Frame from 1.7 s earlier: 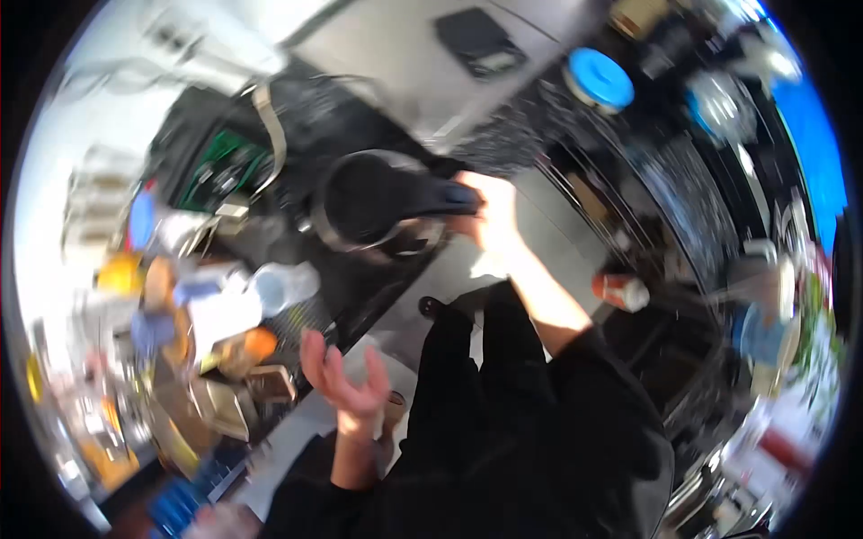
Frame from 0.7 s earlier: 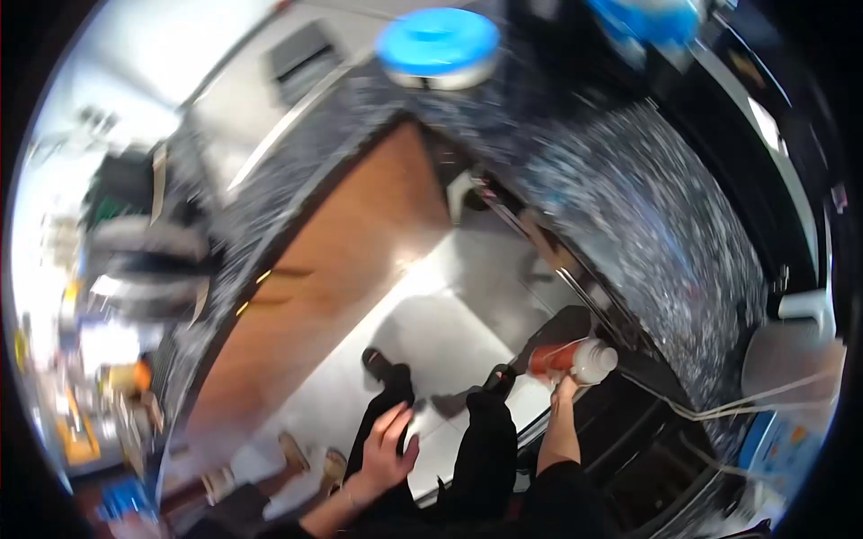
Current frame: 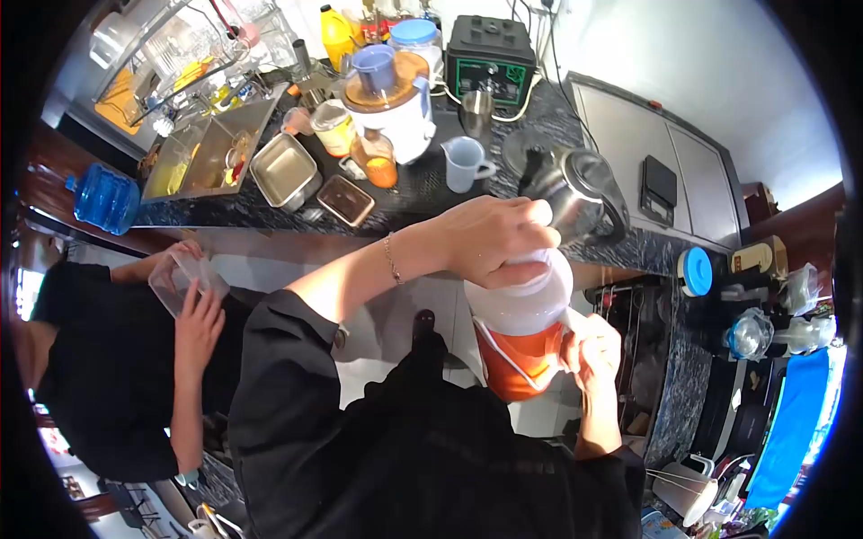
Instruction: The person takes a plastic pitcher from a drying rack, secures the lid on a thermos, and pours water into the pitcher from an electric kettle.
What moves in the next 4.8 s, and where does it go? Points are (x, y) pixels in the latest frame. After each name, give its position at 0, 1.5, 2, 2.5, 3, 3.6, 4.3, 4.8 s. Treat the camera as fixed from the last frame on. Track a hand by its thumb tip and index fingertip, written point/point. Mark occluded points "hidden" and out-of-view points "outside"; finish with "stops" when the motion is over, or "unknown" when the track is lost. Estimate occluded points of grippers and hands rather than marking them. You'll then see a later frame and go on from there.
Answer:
orange thermos: (519, 330) (455, 250) (477, 228) (481, 239) (479, 241) (484, 244) stops
white thermos lid: (526, 261) (485, 167) (499, 115) (393, 254) (386, 264) (387, 269) (387, 272) (394, 278)
left hand: (535, 277)/(547, 257) (447, 150)/(451, 146) (416, 85)/(422, 99) (338, 215)/(352, 223) (325, 227)/(341, 236) (320, 229)/(335, 250) (318, 231)/(331, 255) (319, 232)/(334, 259)
right hand: (580, 340)/(568, 343) (493, 218)/(489, 228) (507, 157)/(500, 175) (489, 150)/(488, 171) (479, 145)/(482, 166) stops

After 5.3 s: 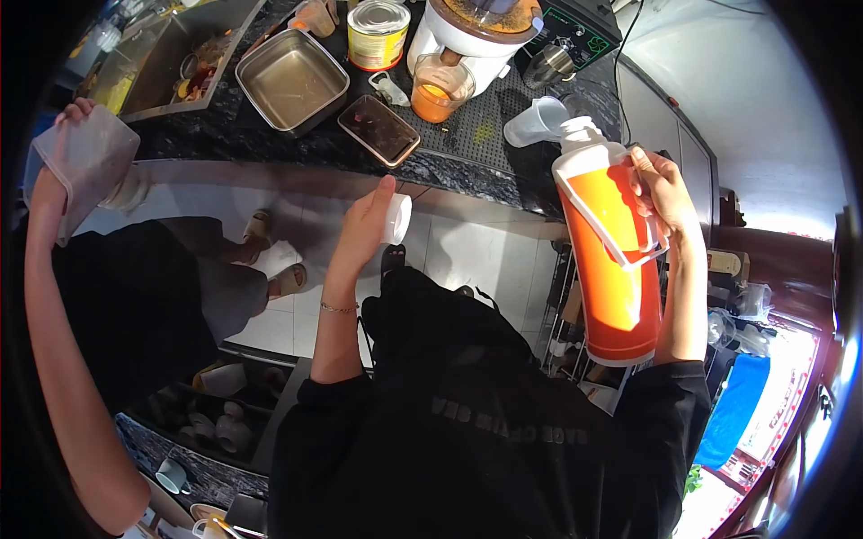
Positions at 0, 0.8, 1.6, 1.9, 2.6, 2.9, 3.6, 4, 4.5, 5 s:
orange thermos: (604, 244) (600, 244) (587, 239) (558, 232) (522, 297) (519, 339) (514, 368) (504, 374) (512, 366) (507, 363)
white thermos lid: (402, 216) (411, 210) (443, 169) (566, 124) (540, 242) (594, 334) (590, 380) (586, 373) (581, 365) (572, 375)

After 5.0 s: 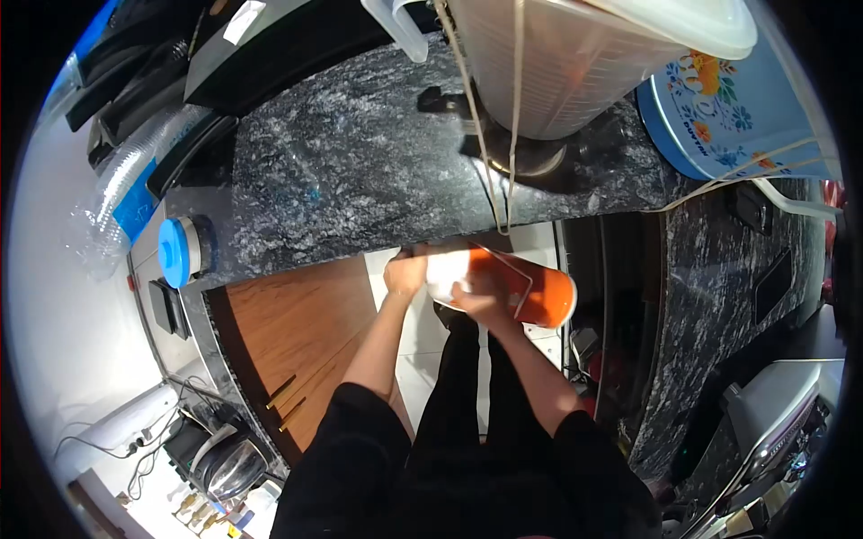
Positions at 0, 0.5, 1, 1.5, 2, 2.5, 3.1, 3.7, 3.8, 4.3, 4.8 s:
orange thermos: (502, 286) (506, 259) (511, 234) (516, 210) stops
white thermos lid: (462, 259) (497, 257) hidden hidden hidden hidden hidden hidden hidden hidden hidden
left hand: (424, 254)/(416, 261) (488, 280)/(499, 262) (515, 233)/(513, 219) (506, 285)/(505, 263) (269, 536)/(255, 537) outside (273, 531)/(265, 532) outside outside outside outside
right hand: (459, 287)/(469, 295) (521, 280)/(520, 275) (558, 304)/(558, 294) (544, 302)/(539, 291) (223, 461)/(221, 459) (219, 463)/(209, 458) (219, 455)/(210, 446) (239, 509)/(213, 505) (254, 523)/(228, 521) outside outside

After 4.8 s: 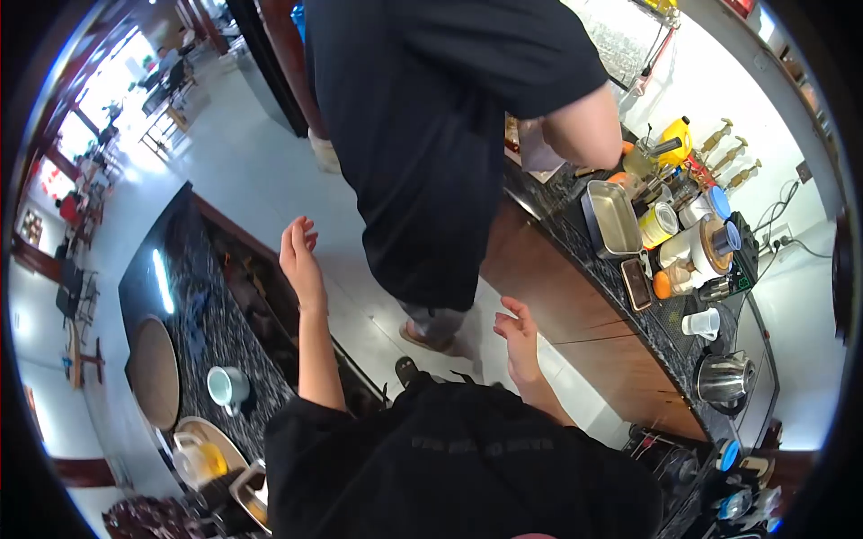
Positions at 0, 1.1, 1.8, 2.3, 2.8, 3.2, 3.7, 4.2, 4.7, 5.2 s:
large clear plastic pitcher: hidden hidden outside outside (763, 91) (794, 391) outside (695, 478) (707, 443) (724, 402)
left hand: (300, 228)/(307, 217) (411, 176)/(427, 148) outside outside (629, 348)/(666, 321) outside outside (676, 503)/(673, 497) (699, 459)/(715, 412) (719, 428)/(731, 382)
right hand: (498, 324)/(503, 300) (524, 327)/(539, 329) (540, 383)/(551, 390) (532, 423)/(543, 433) (496, 513)/(511, 512) outside outside (697, 508)/(711, 497) (725, 444)/(730, 426) (734, 420)/(742, 407)

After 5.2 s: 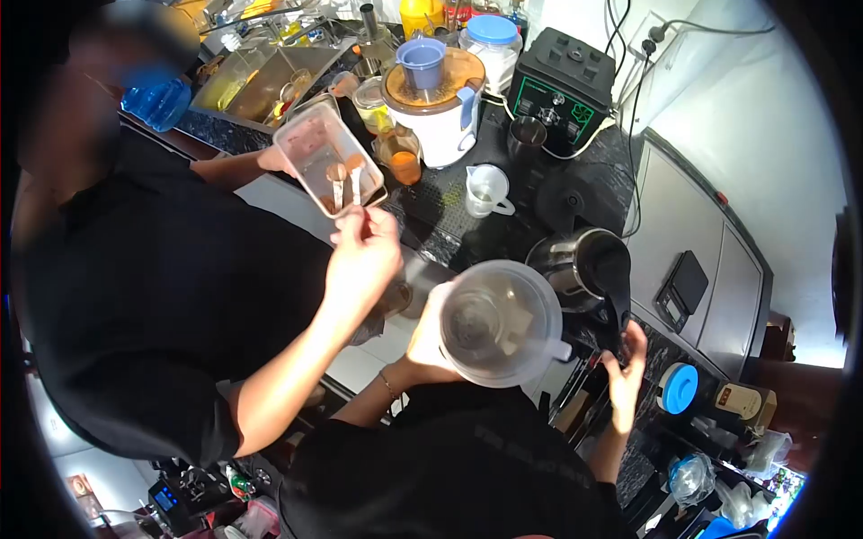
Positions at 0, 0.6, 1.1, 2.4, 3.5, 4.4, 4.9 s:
steel electric kettle with black handle: (580, 272) (586, 273) (690, 321) (687, 350) (686, 342) stops
large clear plastic pitcher: (499, 323) (496, 281) (588, 274) (616, 251) stops
left hand: (490, 376)/(476, 283) (513, 348)/(458, 263) (580, 317)/(574, 241) (478, 303)/(427, 259) (460, 300)/(417, 259) (464, 302)/(422, 260) (475, 304)/(436, 255)
right hand: (612, 350)/(630, 324) (604, 322)/(616, 308) (688, 377)/(695, 375) (726, 354)/(744, 340) (728, 333)/(757, 305) (728, 327)/(755, 294) (729, 327)/(754, 295)

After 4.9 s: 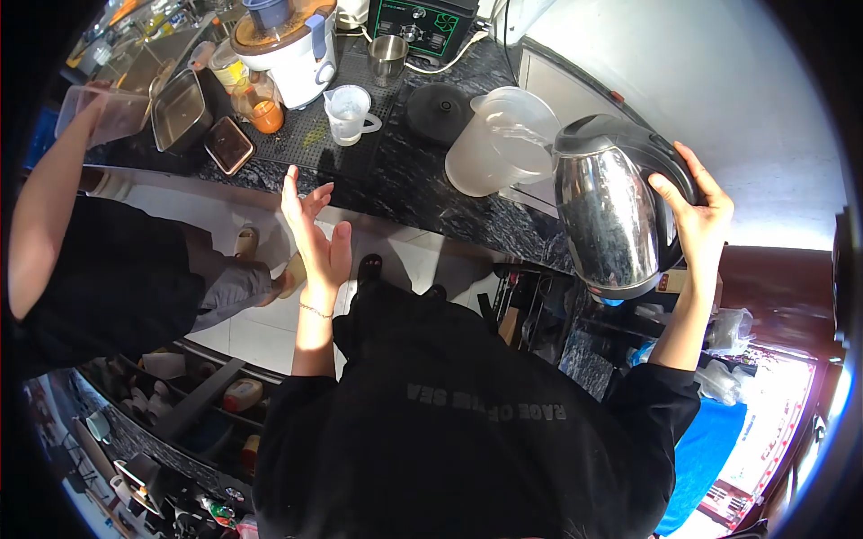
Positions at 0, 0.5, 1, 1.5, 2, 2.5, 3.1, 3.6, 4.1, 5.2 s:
steel electric kettle with black handle: (611, 206) (612, 205) (616, 203) (619, 197) (618, 198) (621, 195) (618, 186) (618, 189) (620, 186) (619, 177)
left hand: (344, 216)/(291, 175) (389, 165)/(323, 122) (384, 143)/(335, 104) (426, 136)/(392, 101) (402, 144)/(390, 114) (406, 151)/(396, 123) (353, 133)/(345, 107) (430, 189)/(410, 149) (404, 184)/(384, 147) (406, 193)/(388, 159)
right hand: (654, 181)/(674, 145) (653, 181)/(673, 144) (649, 176)/(671, 140) (649, 173)/(670, 137) (650, 165)/(666, 130) (649, 155)/(660, 120) (640, 146)/(649, 106) (639, 146)/(652, 112) (634, 131)/(647, 101) (627, 119)/(635, 91)

